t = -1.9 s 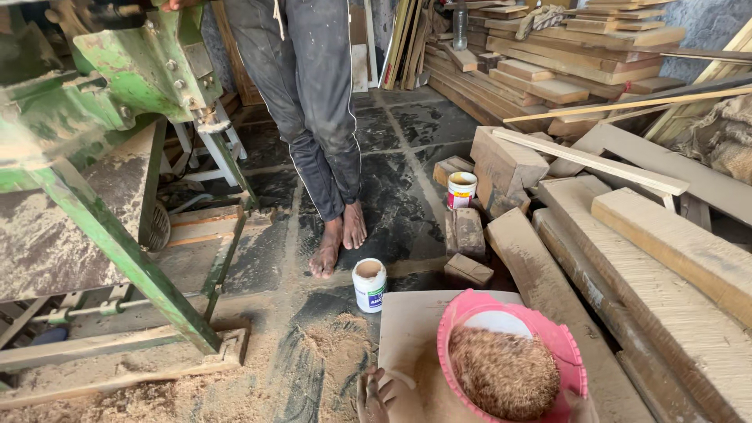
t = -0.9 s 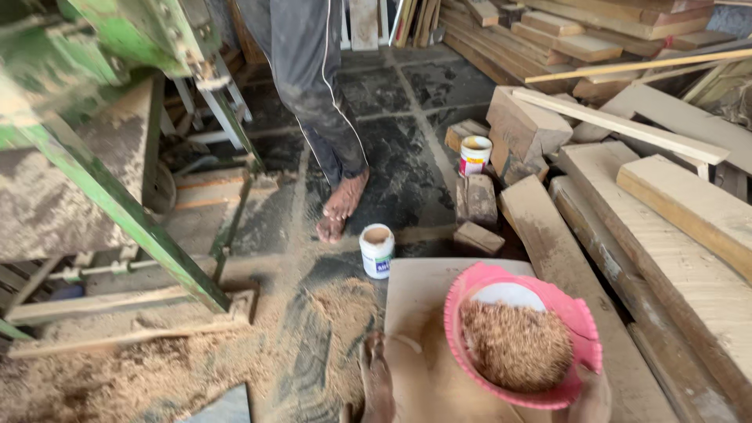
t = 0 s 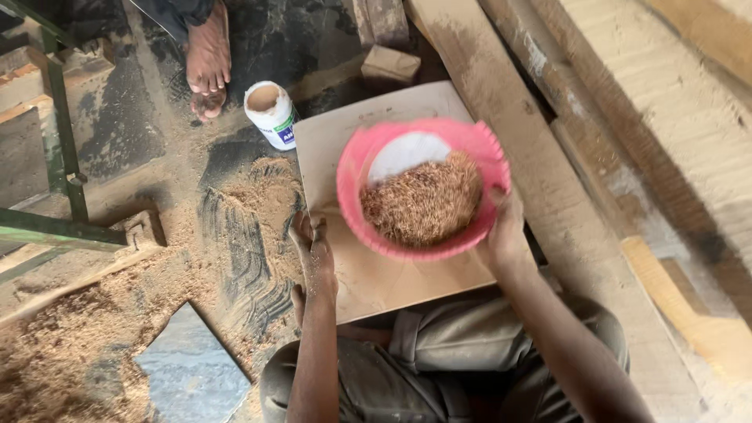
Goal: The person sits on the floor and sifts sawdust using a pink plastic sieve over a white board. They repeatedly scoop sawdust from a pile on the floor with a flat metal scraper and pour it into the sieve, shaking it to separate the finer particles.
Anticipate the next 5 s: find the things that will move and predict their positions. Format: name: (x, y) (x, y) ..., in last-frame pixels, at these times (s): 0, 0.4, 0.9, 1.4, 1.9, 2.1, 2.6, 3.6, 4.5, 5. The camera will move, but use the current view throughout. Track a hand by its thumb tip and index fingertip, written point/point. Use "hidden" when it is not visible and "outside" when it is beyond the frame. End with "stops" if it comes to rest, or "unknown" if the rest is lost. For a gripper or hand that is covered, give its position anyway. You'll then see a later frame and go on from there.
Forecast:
pink plastic sieve: (423, 188) (427, 187) (422, 196) (415, 209) (392, 219) (395, 215) (401, 227) (444, 209) (436, 210) (431, 214)
left hand: (318, 226)/(298, 214) (321, 228)/(300, 213) (324, 228)/(302, 212) (325, 233)/(300, 214) (300, 227)/(313, 200) (297, 228)/(331, 205) (338, 228)/(353, 211) (308, 228)/(329, 209) (305, 231)/(321, 214) (307, 226)/(323, 211)
right hand: (490, 195)/(478, 164) (495, 189)/(485, 164) (491, 189)/(479, 164) (483, 210)/(479, 187) (457, 207)/(446, 188) (461, 193)/(450, 177) (426, 199)/(404, 173) (516, 201)/(510, 188) (506, 206)/(494, 189) (510, 208)/(496, 187)

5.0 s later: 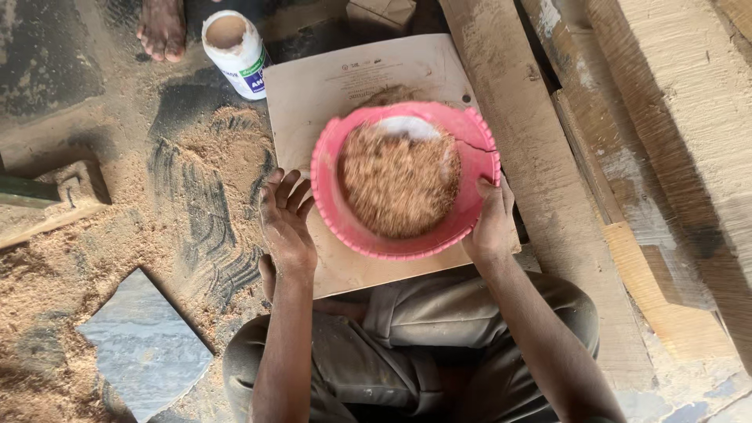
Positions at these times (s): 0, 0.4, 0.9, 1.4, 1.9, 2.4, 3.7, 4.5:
pink plastic sieve: (404, 180) (430, 145) (493, 118) (445, 144) (437, 147) (420, 144) (435, 133) (406, 172)
left hand: (262, 189)/(281, 171) (263, 193)/(282, 177) (279, 183)/(282, 168) (279, 186)/(282, 169) (279, 185)/(281, 167) (280, 183)/(282, 165) (272, 185)/(287, 171) (268, 182)/(277, 168)
right hand: (488, 177)/(475, 154) (495, 171)/(482, 144) (549, 160)/(541, 124) (508, 170)/(499, 145) (505, 165)/(496, 133) (502, 156)/(493, 139) (490, 157)/(480, 135) (488, 171)/(476, 145)

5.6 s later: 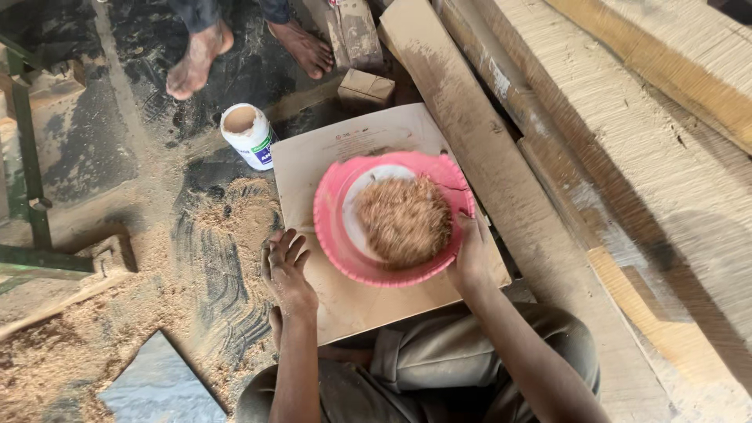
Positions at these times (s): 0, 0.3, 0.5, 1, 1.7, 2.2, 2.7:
pink plastic sieve: (394, 217) (394, 210) (402, 207) (423, 183) (359, 166) outside (245, 267)
left hand: (270, 248)/(280, 232) (268, 249)/(280, 232) (268, 248)/(280, 231) (273, 245)/(286, 231) (288, 254)/(289, 246) (297, 324)/(297, 314) outside
right hand: (471, 207)/(458, 188) (465, 211)/(446, 194) (474, 209)/(457, 191) (476, 203)/(462, 187) (414, 175)/(410, 152) outside (274, 259)/(267, 235)

